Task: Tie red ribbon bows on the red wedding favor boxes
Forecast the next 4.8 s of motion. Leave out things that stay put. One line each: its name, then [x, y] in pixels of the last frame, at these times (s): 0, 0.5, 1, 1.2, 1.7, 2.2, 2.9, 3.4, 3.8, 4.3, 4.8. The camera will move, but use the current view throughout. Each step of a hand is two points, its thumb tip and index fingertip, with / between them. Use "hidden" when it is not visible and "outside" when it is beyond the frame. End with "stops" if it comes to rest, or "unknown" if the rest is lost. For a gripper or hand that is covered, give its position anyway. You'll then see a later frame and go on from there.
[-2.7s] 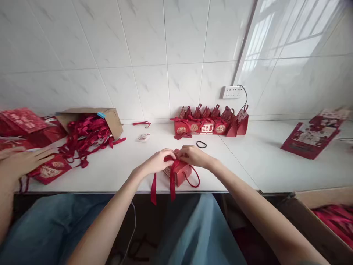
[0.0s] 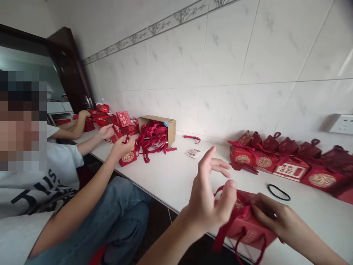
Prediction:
red favor box with cord handles: [247, 225] [239, 205] [240, 204] [239, 204] [246, 224] [247, 226] [250, 227] [247, 225] [243, 220] [250, 229] [252, 225]
red satin ribbon: [234, 213] [228, 193] [230, 193] [229, 192] [232, 196] [242, 206] [243, 212] [237, 211] [236, 209] [240, 215] [244, 207]
left hand: [232, 187]/[218, 155] [273, 238]/[254, 240] [267, 237]/[251, 239] [263, 232]/[248, 237] [258, 208]/[250, 223] [247, 195]/[245, 195] [246, 203]/[247, 207] [247, 197]/[246, 194] [185, 156]/[195, 159] [253, 207]/[251, 205] [247, 202]/[250, 208]
right hand: [251, 207]/[257, 215] [253, 220]/[256, 219] unknown

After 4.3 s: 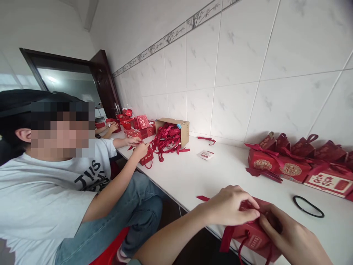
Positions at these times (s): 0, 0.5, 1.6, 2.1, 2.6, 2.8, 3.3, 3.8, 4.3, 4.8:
red favor box with cord handles: [255, 232] [257, 228] [252, 226] [255, 231] [254, 225] [256, 224] [257, 225] [255, 223] [256, 223] [253, 219]
red satin ribbon: [245, 217] [250, 210] [253, 204] [255, 204] [252, 199] [255, 198] [261, 191] [259, 201] [251, 188] [247, 198]
left hand: [257, 211]/[256, 209] [253, 205]/[256, 211] [244, 200]/[244, 202] [251, 202]/[247, 201] [246, 198]/[245, 199] [243, 197]/[243, 200] [244, 192]/[242, 192] [241, 189]/[238, 192] [236, 183]/[234, 186] [232, 180]/[222, 170]
right hand: [256, 216]/[257, 215] [263, 211]/[262, 216] [256, 197]/[264, 208] [254, 211]/[272, 224] [258, 205]/[277, 221] [269, 197]/[278, 215] [274, 188]/[272, 216] [280, 215]/[279, 214] [294, 187]/[294, 200] [319, 188]/[318, 200]

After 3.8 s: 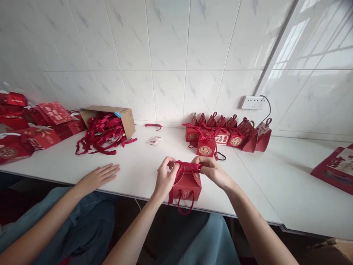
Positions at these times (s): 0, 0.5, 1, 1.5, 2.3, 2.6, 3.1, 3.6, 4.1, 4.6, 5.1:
red favor box with cord handles: [186, 183] [186, 183] [184, 182] [180, 181] [184, 182] [180, 183] [176, 186] [174, 189] stops
red satin ribbon: [188, 166] [182, 160] [179, 168] [182, 166] [183, 163] [182, 165] [177, 163] [175, 126] [175, 132] [174, 138] [174, 141]
left hand: [177, 163]/[176, 165] [173, 160]/[172, 162] [170, 158]/[163, 152] [153, 161]/[152, 160] [161, 136]/[159, 137] [165, 130]/[162, 136] [169, 126]/[165, 133] [177, 127]/[174, 130] [179, 129]/[179, 136] [174, 127]/[175, 131] [177, 133]/[178, 138]
right hand: [198, 170]/[197, 170] [202, 149]/[203, 157] [211, 145]/[212, 153] [217, 149]/[216, 156] [212, 139]/[209, 142] [206, 135]/[205, 140] [195, 131]/[191, 135] [177, 128]/[180, 125] [171, 134]/[180, 136] [180, 142]/[179, 143] [177, 147]/[182, 139]

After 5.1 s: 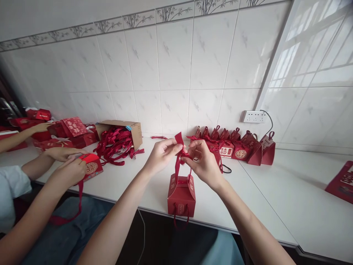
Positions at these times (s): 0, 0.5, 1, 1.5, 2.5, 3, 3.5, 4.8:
red satin ribbon: [181, 152] [183, 153] [184, 152] [183, 175] [182, 183] [182, 186] stops
red favor box with gold emblem and bow: [215, 158] [215, 158] [215, 158] [215, 158] [215, 158] [215, 158] [215, 158] [183, 162]
left hand: [184, 145]/[185, 150] [184, 149]/[186, 153] [174, 147]/[178, 149] [150, 166]/[148, 170] [170, 181]/[167, 186] [171, 186]/[166, 193] [173, 189]/[166, 196] [171, 191]/[164, 200]
right hand: [184, 157]/[188, 150] [188, 156]/[185, 150] [193, 144]/[198, 139] [223, 168]/[230, 165] [196, 180]/[198, 185] [195, 185]/[200, 195] [196, 193]/[198, 201] [183, 167]/[188, 156]

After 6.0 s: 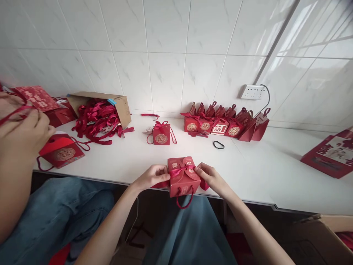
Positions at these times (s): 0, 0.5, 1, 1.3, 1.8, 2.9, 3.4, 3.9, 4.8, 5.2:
red favor box with cord handles: [183, 177] [186, 179] [185, 179] [185, 179] [186, 182] [183, 185] stops
left hand: [172, 174]/[165, 178] [170, 171]/[163, 177] [171, 174]/[165, 179] [172, 170]/[170, 177] [175, 169]/[174, 171] [181, 161]/[180, 166] [178, 160]/[175, 168] [178, 161]/[178, 168] [182, 163]/[186, 169] [184, 156]/[182, 157]
right hand: [194, 166]/[198, 174] [198, 162]/[202, 172] [198, 167]/[204, 176] [194, 162]/[197, 169] [182, 161]/[184, 167] [191, 167]/[197, 173] [187, 167]/[186, 166] [184, 166]/[181, 167] [183, 167]/[181, 169] [182, 168]/[180, 171]

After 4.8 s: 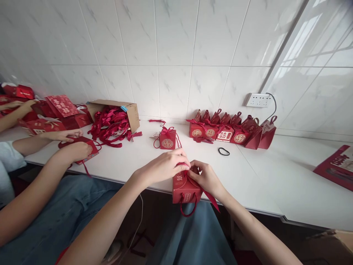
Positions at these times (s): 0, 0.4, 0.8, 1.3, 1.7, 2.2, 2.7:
left hand: [186, 165]/[190, 172] [188, 160]/[186, 161] [182, 167]/[181, 169] [185, 174]/[188, 171] [186, 172]/[189, 173] [186, 169]/[188, 177] [185, 167]/[190, 174]
right hand: [187, 170]/[186, 172] [186, 171]/[184, 174] [187, 169]/[186, 171] [188, 169]/[190, 171] [188, 168]/[189, 171] [198, 186]/[193, 184] [191, 175]/[191, 174]

